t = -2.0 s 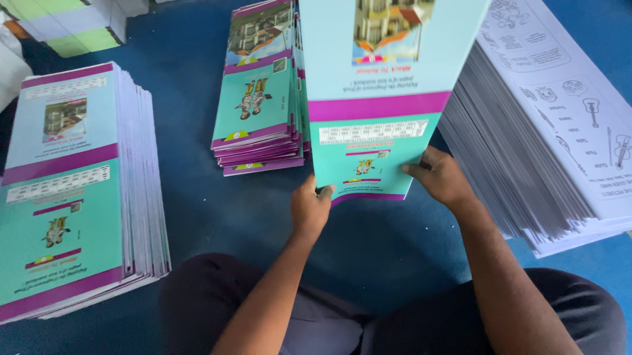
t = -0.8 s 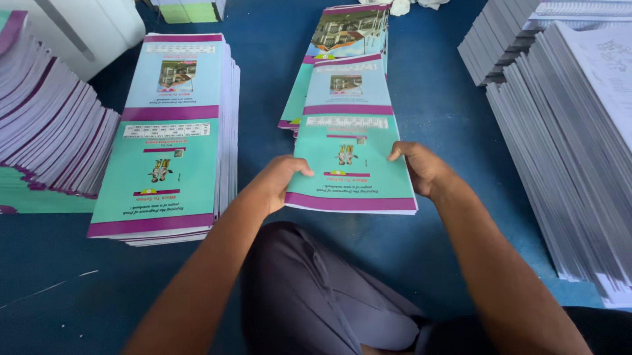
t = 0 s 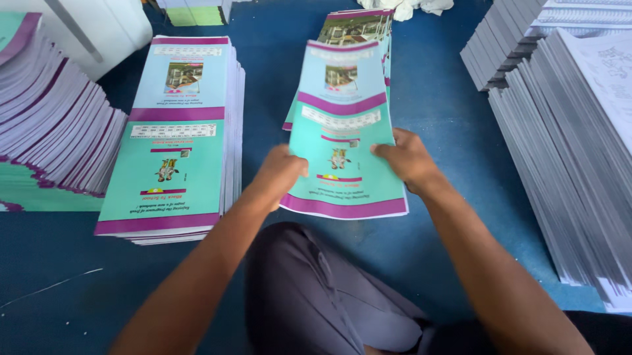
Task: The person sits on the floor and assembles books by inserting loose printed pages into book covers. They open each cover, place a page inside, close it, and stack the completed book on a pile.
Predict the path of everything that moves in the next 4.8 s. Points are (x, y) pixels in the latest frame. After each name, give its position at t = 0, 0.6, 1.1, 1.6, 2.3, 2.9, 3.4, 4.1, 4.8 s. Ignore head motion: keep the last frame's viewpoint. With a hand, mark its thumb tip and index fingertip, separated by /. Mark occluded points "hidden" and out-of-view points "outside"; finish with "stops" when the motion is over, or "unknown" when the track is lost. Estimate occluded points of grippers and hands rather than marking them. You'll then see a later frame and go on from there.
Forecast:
teal and purple book: (343, 110) (206, 67) (184, 117) (180, 122) (185, 124) (181, 114) stops
left hand: (305, 169)/(310, 165) (179, 150)/(182, 132) (152, 185)/(155, 173) (148, 188)/(139, 181) (157, 189)/(140, 186) (161, 174)/(133, 146) (257, 135)/(263, 123) (333, 164)/(334, 151) (332, 169)/(320, 130)
right hand: (373, 148)/(369, 139) (256, 155)/(254, 140) (223, 199)/(231, 181) (218, 204)/(228, 177) (219, 209)/(245, 179) (254, 158)/(262, 155) (344, 166)/(347, 161) (427, 208)/(436, 190) (423, 230)/(432, 210)

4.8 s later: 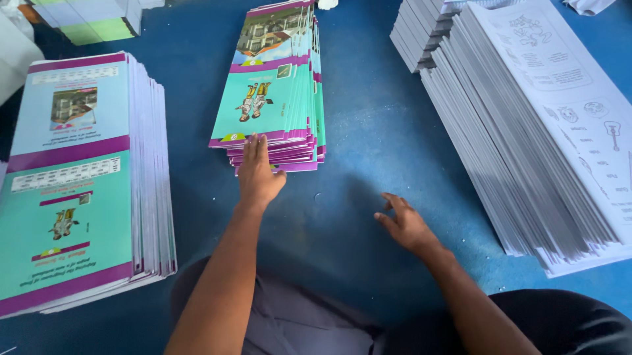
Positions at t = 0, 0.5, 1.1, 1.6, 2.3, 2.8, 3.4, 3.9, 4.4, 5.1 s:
teal and purple book cover: (263, 67) (261, 75) (271, 91) (304, 100) (343, 124) (343, 129) (366, 128) (371, 131) (371, 156) (354, 155)
left hand: (282, 172)/(261, 135) (282, 163)/(278, 143) (300, 155)/(304, 145) (337, 186)/(345, 173) (320, 177)/(305, 163) (306, 176)/(312, 176) (359, 200)/(362, 183) (373, 211)/(364, 182) (332, 190)/(336, 173) (295, 194)/(287, 161)
right hand: (379, 216)/(385, 194) (379, 219)/(386, 197) (376, 214)/(382, 194) (373, 194)/(368, 200) (374, 199)/(371, 194) (371, 210)/(379, 197) (375, 178)/(368, 182) (380, 180)/(376, 178) (426, 179)/(420, 182) (439, 199)/(443, 197)

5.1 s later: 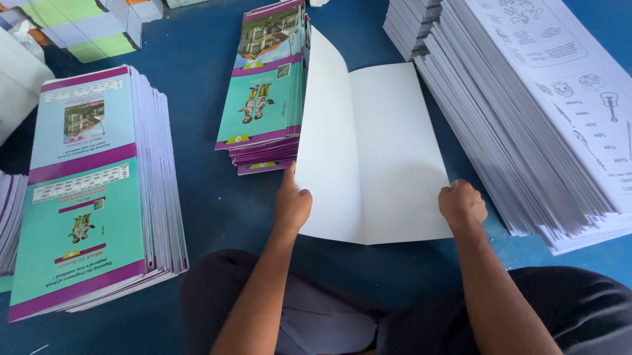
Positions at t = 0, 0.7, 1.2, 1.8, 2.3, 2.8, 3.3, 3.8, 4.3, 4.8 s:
bunch of white printed pages: (561, 72) (561, 72) (561, 72) (561, 72) (574, 67) (564, 79) (561, 83) stops
left hand: (302, 192)/(292, 160) (304, 201)/(288, 169) (307, 189)/(292, 158) (313, 186)/(298, 153) stops
right hand: (448, 189)/(453, 186) (391, 209)/(400, 188) (408, 181)/(419, 166) (542, 113)/(563, 97) (567, 118)/(575, 117) (560, 117)/(618, 114) (563, 130)/(618, 142) (564, 130)/(610, 142) (565, 133)/(606, 135) (567, 131)/(602, 138)

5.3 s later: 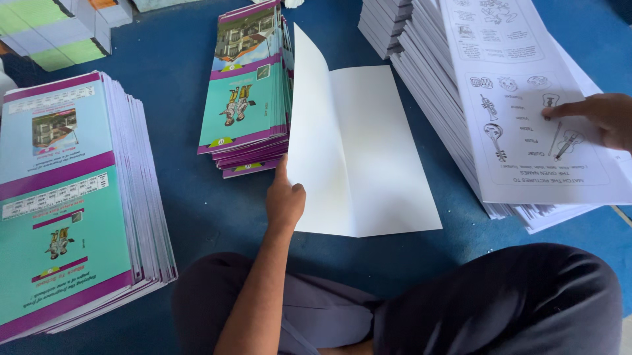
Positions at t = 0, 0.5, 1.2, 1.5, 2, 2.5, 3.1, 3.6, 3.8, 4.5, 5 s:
teal and purple book cover: (343, 148) (342, 149) (341, 151) (339, 156) (330, 161) (330, 161) (333, 162) (372, 145) (372, 147) (372, 153) (371, 144)
bunch of white printed pages: (515, 73) (516, 75) (462, 87) (413, 111) (375, 143) (373, 145) (375, 152) hidden hidden hidden hidden
left hand: (296, 187)/(281, 154) (295, 188)/(282, 155) (304, 182)/(298, 143) (302, 188)/(299, 151) (297, 198)/(294, 156) (305, 199)/(301, 160) (324, 182)/(332, 173) (350, 234)/(353, 218) (344, 247)/(355, 226) (353, 245)/(354, 228) (356, 236)/(352, 216)
right hand: (541, 120)/(556, 127) (552, 115)/(549, 132) (494, 123)/(498, 112) (441, 144)/(441, 135) (400, 166)/(401, 156) (397, 168)/(400, 159) (397, 174)/(399, 164) (400, 172)/(397, 175) (402, 181)/(407, 189) (395, 188)/(415, 196) (390, 170)/(392, 165)

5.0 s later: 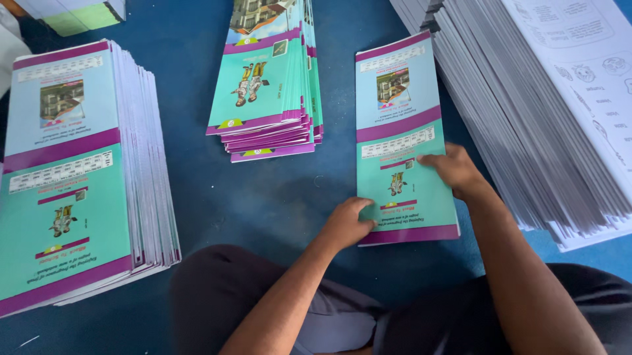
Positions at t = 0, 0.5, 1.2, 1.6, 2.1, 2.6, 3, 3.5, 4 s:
teal and purple book cover: (400, 127) (397, 120) (389, 113) (384, 77) (402, 78) (413, 95) (413, 99) (405, 97) (400, 96)
left hand: (375, 223)/(372, 202) (389, 219)/(385, 192) (367, 189)/(359, 178) (338, 97)/(336, 96) (354, 85)/(353, 70) (365, 101)/(363, 87) (368, 119)/(366, 104) (362, 117)/(360, 105) (348, 153)/(343, 138)
right hand: (419, 157)/(421, 152) (419, 152)/(425, 140) (416, 151)/(413, 141) (428, 140)/(417, 125) (438, 118)/(452, 94) (440, 108)/(462, 79) (440, 115)/(450, 83) (432, 108)/(443, 86) (417, 152)/(422, 143)

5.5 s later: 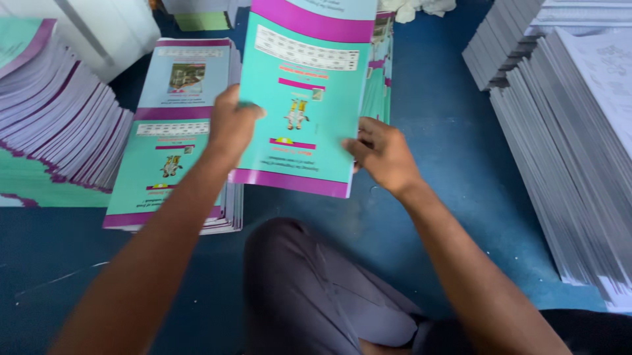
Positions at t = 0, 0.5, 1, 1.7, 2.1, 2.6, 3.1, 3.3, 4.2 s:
teal and purple book cover: (310, 30) (197, 54) (169, 102) (180, 120) (182, 121) (176, 113) stops
left hand: (262, 111)/(262, 96) (167, 130)/(168, 118) (150, 165)/(152, 156) (158, 175)/(141, 169) (160, 184)/(155, 157) (173, 182)/(154, 171) (261, 128)/(252, 115) (308, 135)/(300, 120) (330, 169)/(322, 138)
right hand: (346, 142)/(343, 132) (252, 153)/(250, 143) (227, 178)/(230, 176) (234, 190)/(244, 159) (234, 196)/(237, 171) (236, 203)/(239, 173) (350, 178)/(355, 174) (385, 190)/(388, 187) (431, 242)/(442, 229)

